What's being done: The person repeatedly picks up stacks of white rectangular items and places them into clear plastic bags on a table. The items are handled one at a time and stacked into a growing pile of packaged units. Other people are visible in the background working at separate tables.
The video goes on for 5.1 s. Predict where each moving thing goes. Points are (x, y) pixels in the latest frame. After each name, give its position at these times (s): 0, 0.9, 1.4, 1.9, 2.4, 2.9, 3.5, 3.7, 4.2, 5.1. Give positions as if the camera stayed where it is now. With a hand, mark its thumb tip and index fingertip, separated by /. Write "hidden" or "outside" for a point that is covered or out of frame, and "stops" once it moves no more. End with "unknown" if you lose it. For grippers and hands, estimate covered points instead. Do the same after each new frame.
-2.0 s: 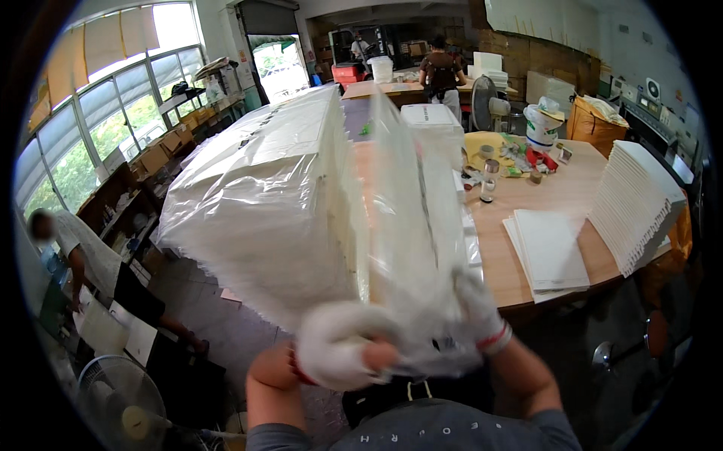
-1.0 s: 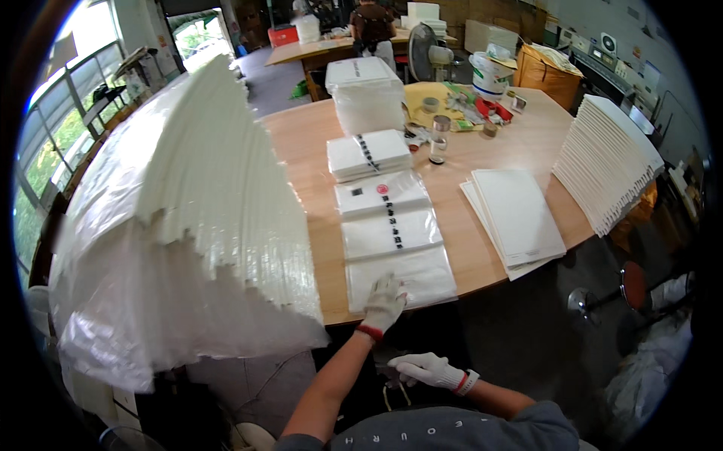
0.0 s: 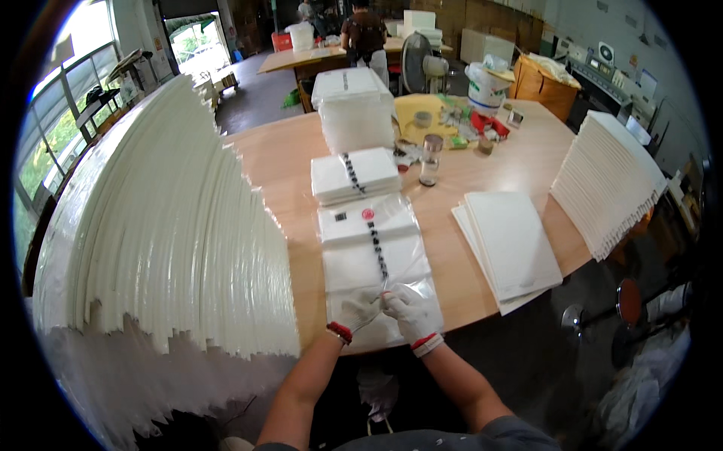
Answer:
clear printed plastic bag: (376, 265) (374, 285) (378, 286) (378, 286) (373, 283) (378, 266) (382, 287) (384, 324) (386, 367) (46, 184)
thin stack of white sheets: (512, 242) (512, 242) (515, 238) (472, 331) (495, 314) (397, 338) (391, 361) (389, 361) (386, 368) (84, 132)
left hand: (383, 293)/(377, 300) (376, 309)/(372, 282) (445, 369)/(455, 361) (437, 363)/(441, 345) (403, 321)/(387, 287) (417, 338)/(414, 321) (341, 357)/(335, 355) (348, 397)/(340, 394) (333, 439)/(336, 440) unknown
right hand: (390, 301)/(384, 297) (425, 338)/(426, 329) (508, 271)/(515, 262) (514, 335)/(503, 337) (483, 358)/(485, 344) (437, 321)/(445, 305) (432, 351)/(443, 318) (440, 392)/(450, 357) (467, 430)/(461, 411) (59, 225)/(81, 185)

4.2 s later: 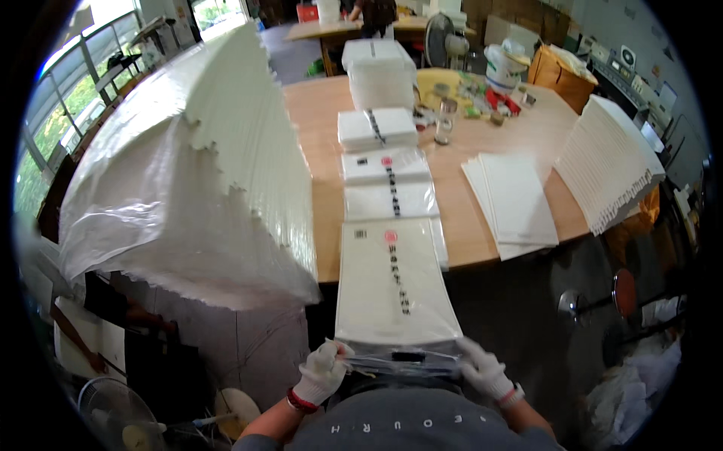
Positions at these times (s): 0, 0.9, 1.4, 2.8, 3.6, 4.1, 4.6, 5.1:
clear printed plastic bag: (395, 288) (131, 63) (144, 97) stops
thin stack of white sheets: (395, 288) (159, 47) (160, 100) hidden hidden hidden hidden hidden
clear printed plastic bag: (390, 192) (390, 192) (390, 192) (399, 197) (398, 212) (398, 212) (397, 207) (398, 203)
thin stack of white sheets: (519, 198) (519, 198) (519, 198) (519, 198) (518, 198) (483, 274) (496, 249) (409, 256)
right hand: (466, 362)/(462, 340) (222, 34)/(208, 43) (348, 332)/(340, 331) (395, 227)/(394, 220) (507, 224)/(509, 225) (502, 293)/(480, 286) (485, 300)/(493, 286) (446, 239)/(469, 221)

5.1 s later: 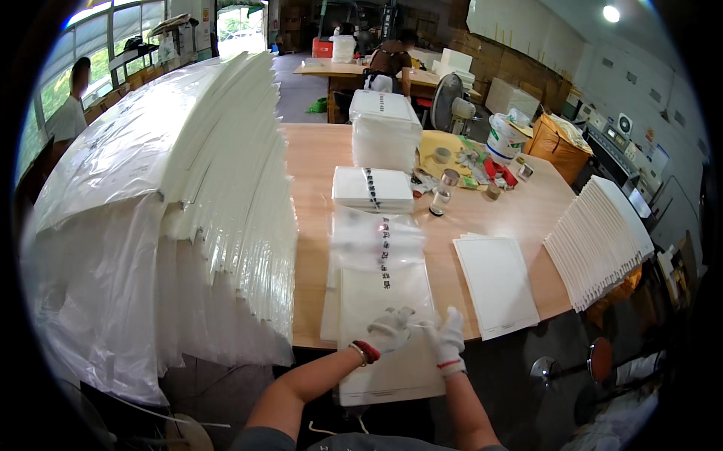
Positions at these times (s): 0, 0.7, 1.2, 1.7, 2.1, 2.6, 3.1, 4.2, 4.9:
clear printed plastic bag: (382, 276) (377, 318) (375, 376) (377, 367) (278, 261) (132, 114) stops
thin stack of white sheets: (387, 333) (374, 366) (375, 376) (377, 370) (274, 290) (87, 162) hidden hidden hidden
clear printed plastic bag: hidden (385, 275) (385, 275) (385, 275) (385, 275) (385, 275) (378, 286) (378, 291) (379, 297)
left hand: (407, 330)/(409, 315) (324, 367)/(318, 355) (320, 441)/(322, 436) (365, 420)/(368, 419) unknown
right hand: (427, 320)/(453, 304) (417, 379)/(433, 349) (414, 444)/(411, 423) (445, 404)/(436, 395) (403, 325)/(406, 304) (293, 257)/(217, 240) (448, 368)/(433, 369) (363, 315)/(363, 306) (486, 323)/(489, 318)

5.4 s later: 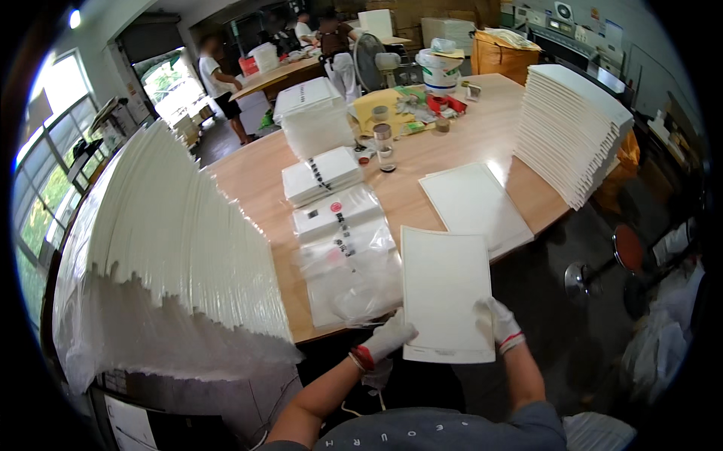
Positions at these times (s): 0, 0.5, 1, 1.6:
clear printed plastic bag: (350, 271) (350, 270) (360, 268) (365, 300)
thin stack of white sheets: (447, 295) (435, 285) (382, 317) (370, 340)
left hand: (415, 331)/(411, 311) (349, 285)/(336, 262) (398, 328)/(400, 311) (329, 362)/(323, 360)
right hand: (488, 301)/(474, 303) (450, 336)/(448, 326) (418, 296)/(424, 280) (417, 349)/(415, 316)

